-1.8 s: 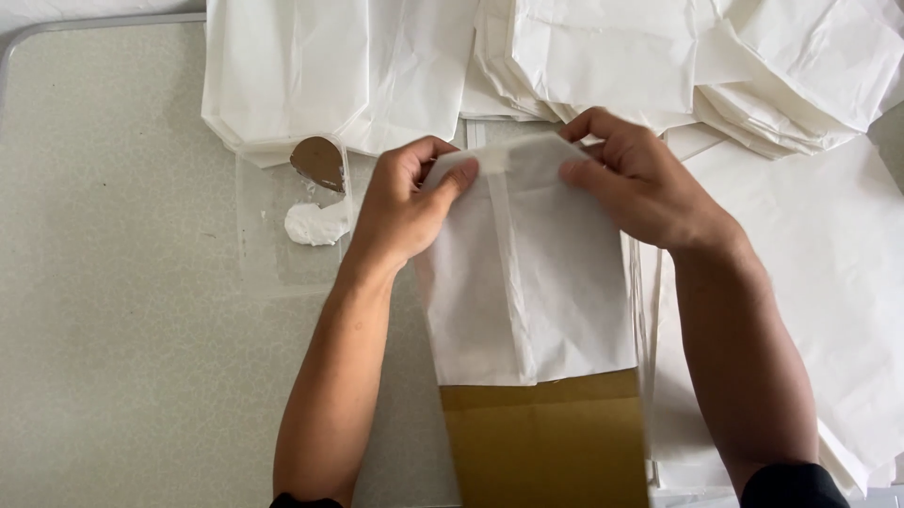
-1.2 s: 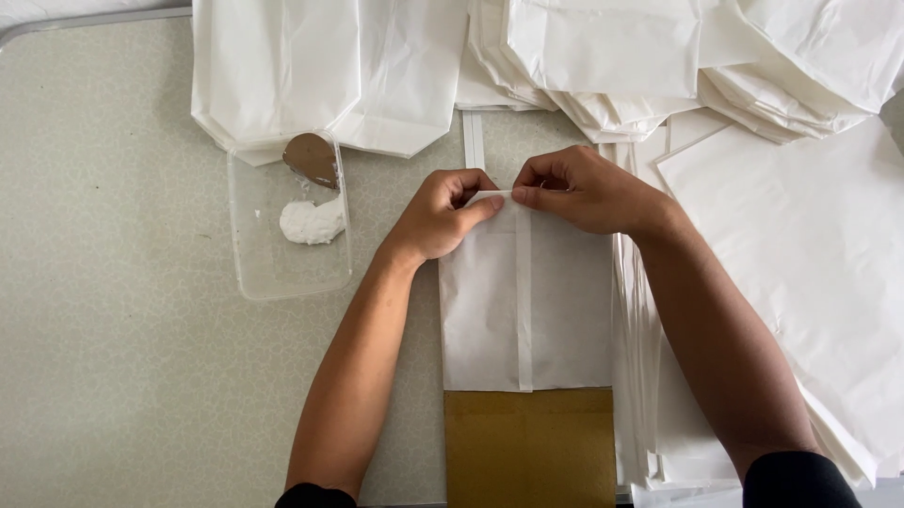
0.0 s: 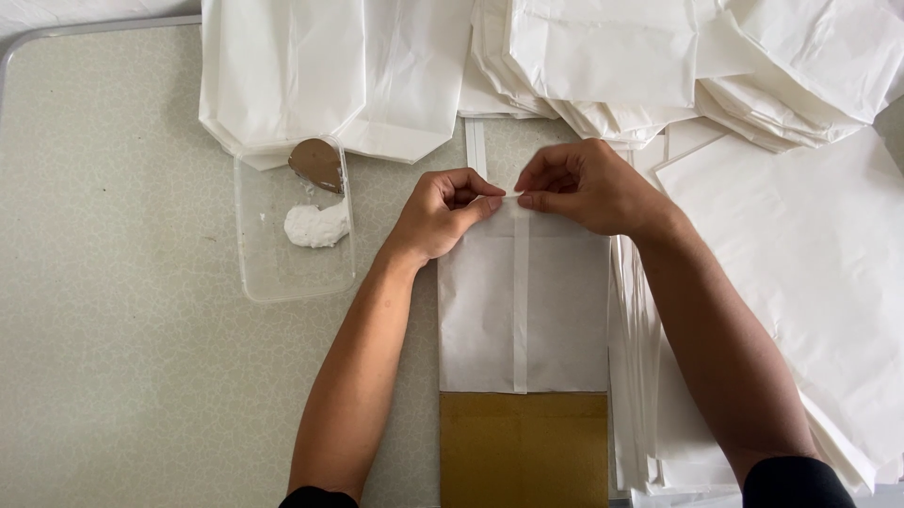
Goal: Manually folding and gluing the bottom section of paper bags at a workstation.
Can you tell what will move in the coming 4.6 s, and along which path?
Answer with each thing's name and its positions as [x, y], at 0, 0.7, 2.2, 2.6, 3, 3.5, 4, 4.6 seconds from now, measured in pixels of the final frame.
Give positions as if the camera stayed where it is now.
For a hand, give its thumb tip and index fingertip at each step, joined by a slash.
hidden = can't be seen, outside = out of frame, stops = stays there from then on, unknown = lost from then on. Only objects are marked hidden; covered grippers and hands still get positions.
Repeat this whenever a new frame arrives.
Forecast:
left hand: [500, 202]/[501, 196] [496, 208]/[494, 187] [493, 173]/[505, 185] [508, 178]/[518, 188] [506, 182]/[511, 182] [501, 188]/[506, 181] [513, 202]/[503, 156] [498, 206]/[490, 165]
right hand: [520, 205]/[519, 192] [543, 144]/[540, 180] [512, 162]/[511, 167] [510, 184]/[507, 180] [525, 189]/[530, 172] [522, 208]/[518, 206] [516, 203]/[521, 212] [531, 184]/[544, 213]

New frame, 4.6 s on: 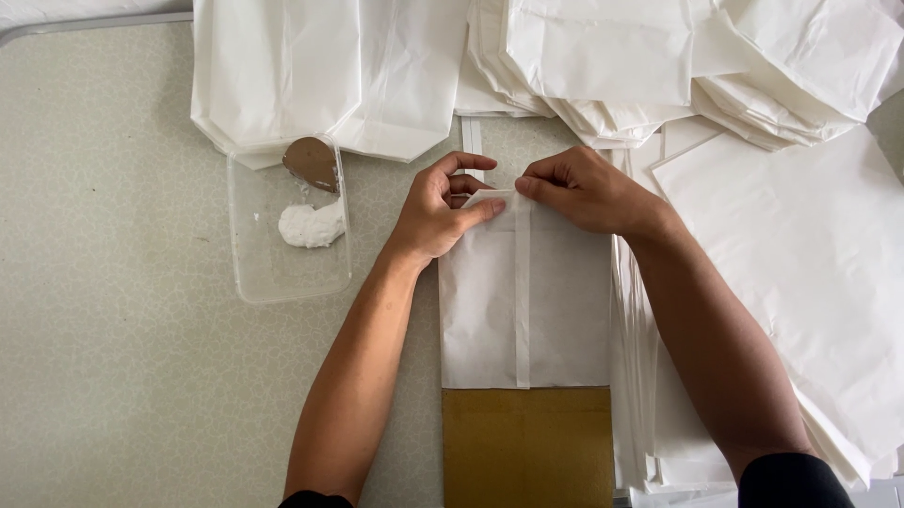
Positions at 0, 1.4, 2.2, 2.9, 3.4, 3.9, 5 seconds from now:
left hand: [496, 205]/[488, 164] [498, 202]/[490, 168] [495, 200]/[487, 167] [493, 201]/[489, 168] [495, 200]/[491, 169] [509, 202]/[513, 199] [506, 201]/[511, 206]
right hand: [529, 183]/[542, 212] [508, 196]/[512, 199] [514, 201]/[515, 203] [526, 200]/[528, 224] [521, 191]/[536, 218] [523, 187]/[528, 210] [524, 201]/[530, 216]

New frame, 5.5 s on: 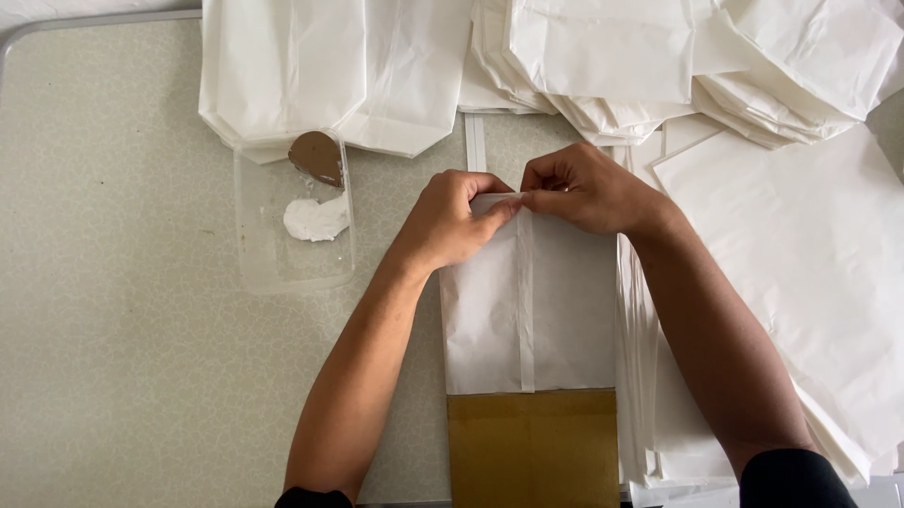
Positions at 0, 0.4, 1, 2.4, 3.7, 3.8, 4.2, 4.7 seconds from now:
white paper bag: [528, 292] [529, 288] [531, 293] [507, 252] [498, 318] [495, 321] [515, 280] [548, 257]
brown cardboard template: [531, 399] [532, 396] [532, 400] [524, 360] [592, 259] [585, 260] [580, 198] [571, 150]
left hand: [517, 205]/[520, 204] [515, 223]/[506, 224] [519, 229]/[508, 229] [478, 177]/[468, 186] [476, 289]/[490, 242] [490, 267]/[445, 250] [479, 228]/[455, 236] [492, 299]/[492, 231]
right hand: [521, 200]/[529, 214] [522, 197]/[529, 208] [515, 207]/[524, 213] [545, 224]/[546, 208] [554, 182]/[636, 176] [530, 183]/[612, 164] outside [685, 66]/[680, 41]

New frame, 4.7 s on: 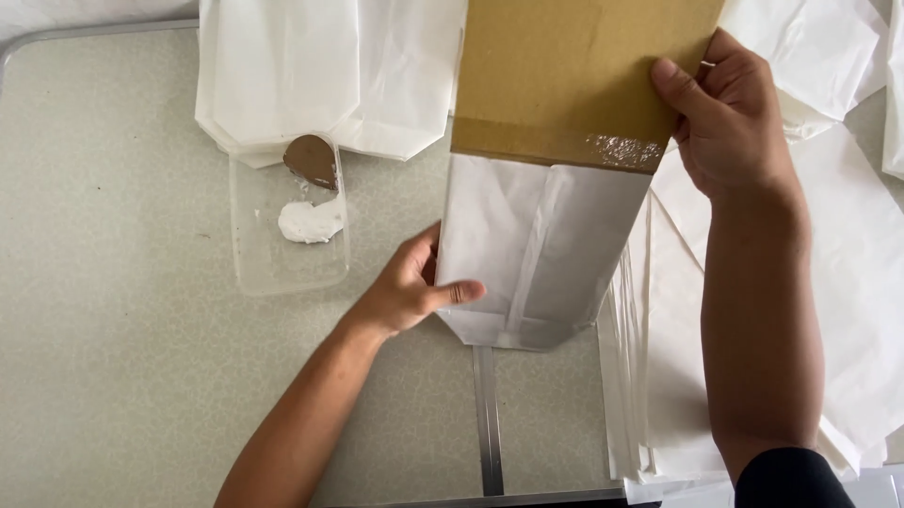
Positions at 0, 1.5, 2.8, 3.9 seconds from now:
white paper bag: [537, 254] [489, 296] [497, 296] [497, 296]
brown cardboard template: [557, 148] [748, 81] [650, 109] [505, 193]
left hand: [482, 294]/[482, 229] [458, 401]/[458, 382] [544, 465]/[493, 399] [427, 184]/[442, 166]
right hand: [662, 66]/[658, 43] outside [772, 11]/[761, 21] [592, 240]/[544, 178]

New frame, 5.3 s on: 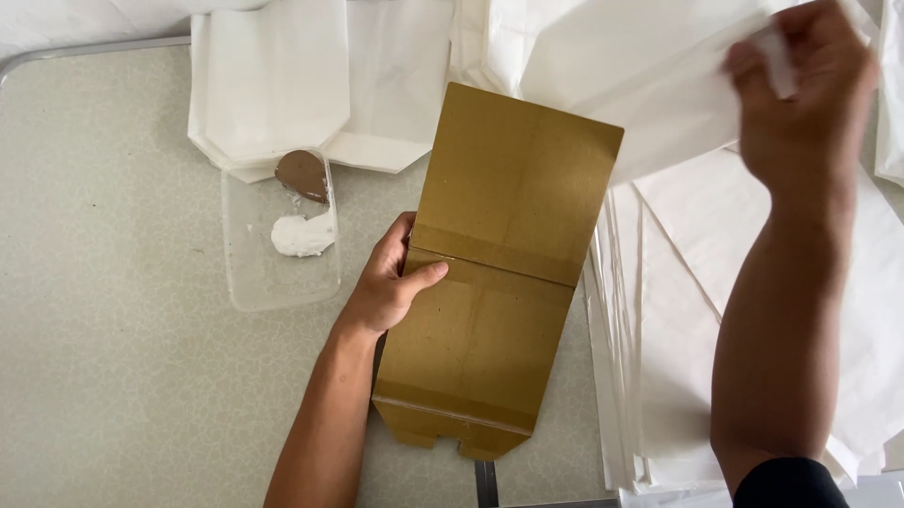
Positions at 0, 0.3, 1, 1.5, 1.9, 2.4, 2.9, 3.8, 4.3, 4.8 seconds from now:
white paper bag: [650, 78] [605, 94] [503, 132] [497, 83] [484, 86] [519, 50] [491, 68] [539, 40] [582, 27] [582, 67]
left hand: [443, 262]/[442, 225] [445, 241]/[419, 193] [464, 210]/[454, 189] [466, 211]/[449, 204] [457, 202]/[441, 189] [415, 205]/[411, 204] [425, 215]/[418, 216] [450, 201]/[464, 206] [476, 212]/[491, 224] [524, 211]/[510, 233]

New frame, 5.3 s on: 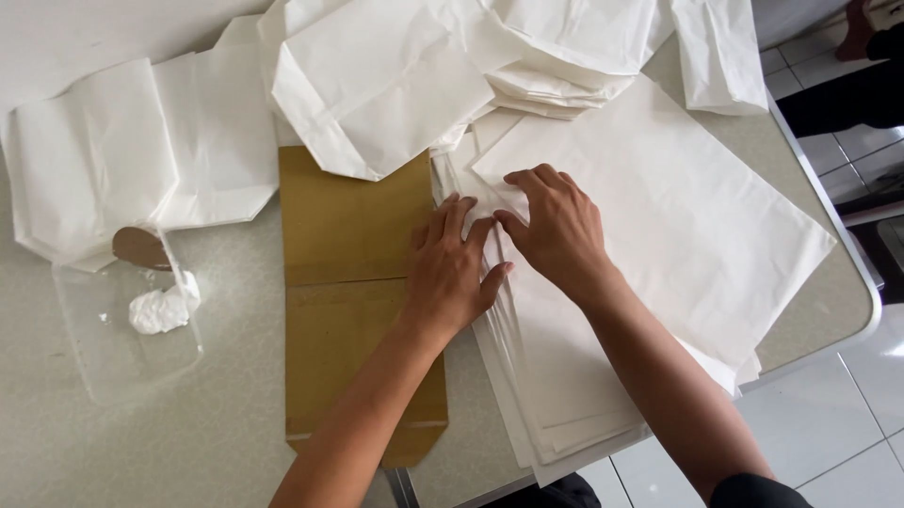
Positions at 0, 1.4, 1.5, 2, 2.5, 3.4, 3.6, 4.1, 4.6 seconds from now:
brown cardboard template: [360, 282] [360, 282] [374, 294] [349, 318] [180, 294] [374, 279] [371, 273] [373, 272] [383, 274]
white paper sheet: [657, 233] [671, 245] [672, 249] [578, 284] [498, 321] [400, 360] [400, 360] [398, 368] [404, 381]
left hand: [505, 265]/[492, 224] [402, 267]/[367, 234] [391, 269]/[320, 238] [293, 277]/[275, 272] outside [324, 245]/[291, 233] [317, 244]/[273, 225] [322, 237]/[275, 220] [336, 241]/[287, 222]
right hand: [505, 218]/[509, 184] [541, 180]/[554, 161] [554, 172]/[558, 167] [472, 291]/[471, 289] [399, 452]/[350, 451] [440, 240]/[427, 200] [453, 253]/[445, 203] [475, 314]/[446, 221] [476, 360]/[463, 229]

